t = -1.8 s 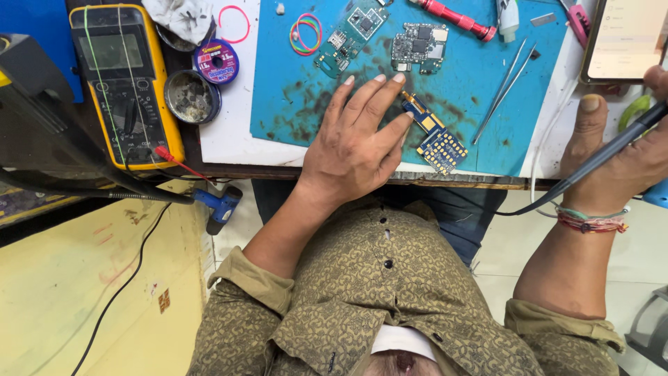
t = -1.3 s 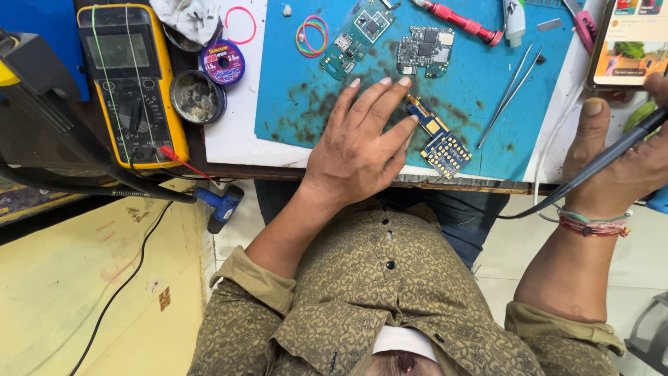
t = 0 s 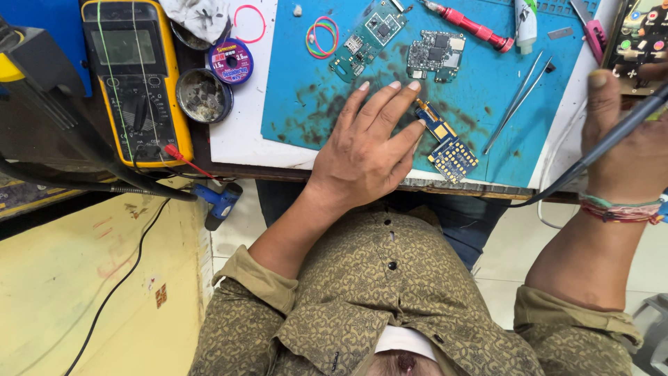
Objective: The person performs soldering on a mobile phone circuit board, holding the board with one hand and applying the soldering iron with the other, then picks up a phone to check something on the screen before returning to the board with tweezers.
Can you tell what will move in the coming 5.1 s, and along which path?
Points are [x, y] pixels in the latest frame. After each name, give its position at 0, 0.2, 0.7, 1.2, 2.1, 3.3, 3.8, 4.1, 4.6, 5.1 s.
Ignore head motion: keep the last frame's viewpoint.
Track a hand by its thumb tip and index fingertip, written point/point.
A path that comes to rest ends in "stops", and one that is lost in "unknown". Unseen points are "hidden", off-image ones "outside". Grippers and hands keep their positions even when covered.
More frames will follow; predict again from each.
grey soldering iron: [645, 111] [643, 126] [647, 115] [647, 96] [647, 109] [480, 190] [476, 190] stops
right hand: [600, 101]/[638, 82] [600, 105]/[635, 86] [592, 87]/[651, 50] [591, 97]/[647, 56] [588, 96]/[652, 55] [455, 161]/[469, 157] [452, 163]/[464, 159] stops

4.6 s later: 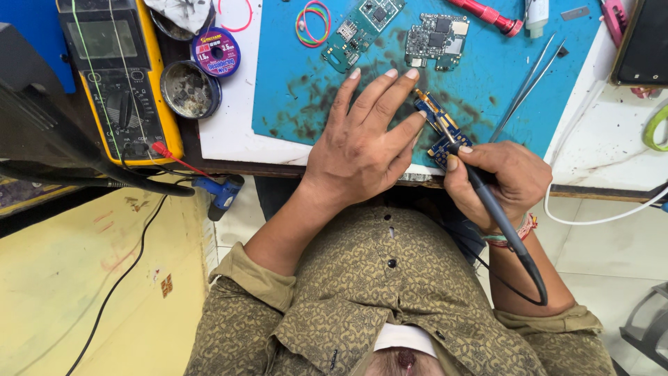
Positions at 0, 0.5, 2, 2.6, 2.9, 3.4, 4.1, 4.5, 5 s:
grey soldering iron: [479, 185] [479, 185] [479, 185] [479, 185] [479, 185] [478, 185] outside outside [666, 86]
right hand: [454, 157]/[467, 153] [454, 157]/[467, 153] [452, 156]/[466, 152] [451, 154]/[465, 150] [451, 155]/[465, 151] [451, 154]/[465, 150] [624, 46]/[631, 43] [621, 29]/[624, 30] [620, 32]/[623, 33]

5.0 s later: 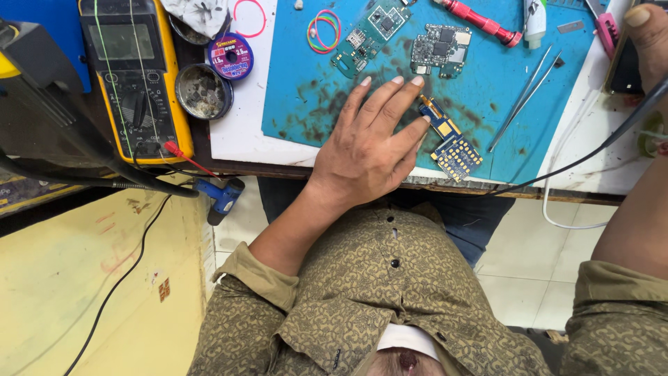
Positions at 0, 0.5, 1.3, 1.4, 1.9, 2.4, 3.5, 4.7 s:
grey soldering iron: [653, 99] [654, 85] [655, 101] [656, 83] [656, 85] [654, 112] [492, 159] [636, 109]
right hand: [609, 49]/[612, 50] [592, 73]/[607, 65] [595, 66]/[600, 59] [585, 78]/[614, 54] [611, 59]/[610, 56] [614, 68]/[606, 64] [463, 138]/[479, 123] [578, 89]/[619, 57]

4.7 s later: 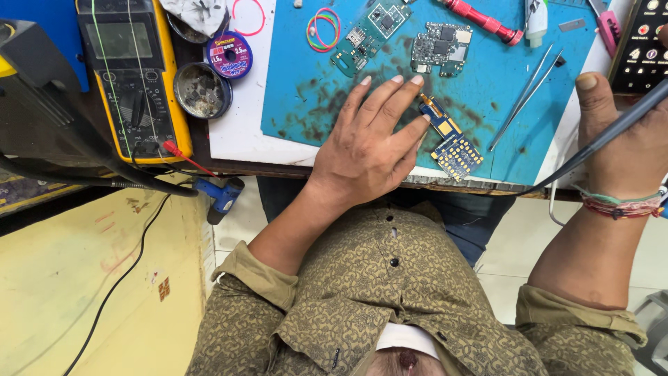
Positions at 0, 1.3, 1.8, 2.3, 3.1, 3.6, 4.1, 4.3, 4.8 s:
grey soldering iron: [643, 106] [475, 181] [476, 182] [475, 183] [456, 194] [474, 190] [462, 190] stops
blue circuit board with gold pads: [450, 141] [445, 132] [446, 133] [447, 134] [420, 130] [399, 117] stops
left hand: [418, 142]/[425, 115] [418, 143]/[423, 116] [419, 144]/[423, 117] [419, 144]/[423, 116] [412, 150]/[417, 113] [400, 143]/[404, 118] [404, 142]/[401, 123] stops
right hand: [584, 85]/[627, 51] [450, 153]/[463, 147] [450, 153]/[462, 147] [450, 155]/[463, 149] [430, 174]/[452, 144] [447, 157]/[462, 147] [436, 160]/[449, 155] stops

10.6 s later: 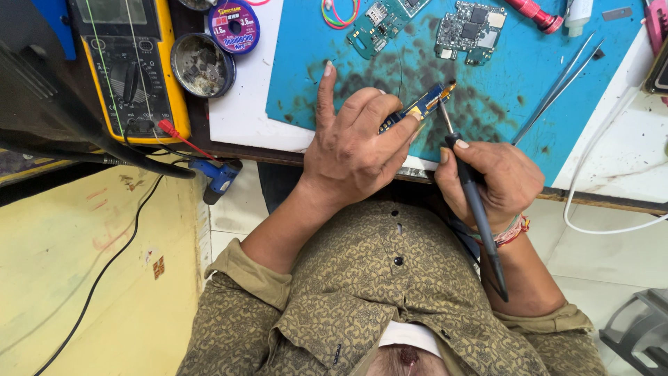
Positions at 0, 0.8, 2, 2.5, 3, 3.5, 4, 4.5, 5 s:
blue circuit board with gold pads: [411, 111] [412, 110] [400, 118] stops
smartphone: [659, 73] [659, 73] [659, 73] [659, 73] [659, 73] [659, 73] [659, 73] [659, 73] outside
white charging cable: [566, 207] [566, 207] [566, 207] [566, 207] [566, 207] [566, 207] [618, 210] [640, 197] [619, 253]
left hand: [413, 134]/[414, 117] [415, 133]/[415, 117] [342, 173]/[332, 155] [305, 212]/[296, 212] [343, 216]/[337, 212] [412, 213]/[420, 206] [509, 212]/[520, 177] [584, 192]/[569, 187] [626, 157]/outside

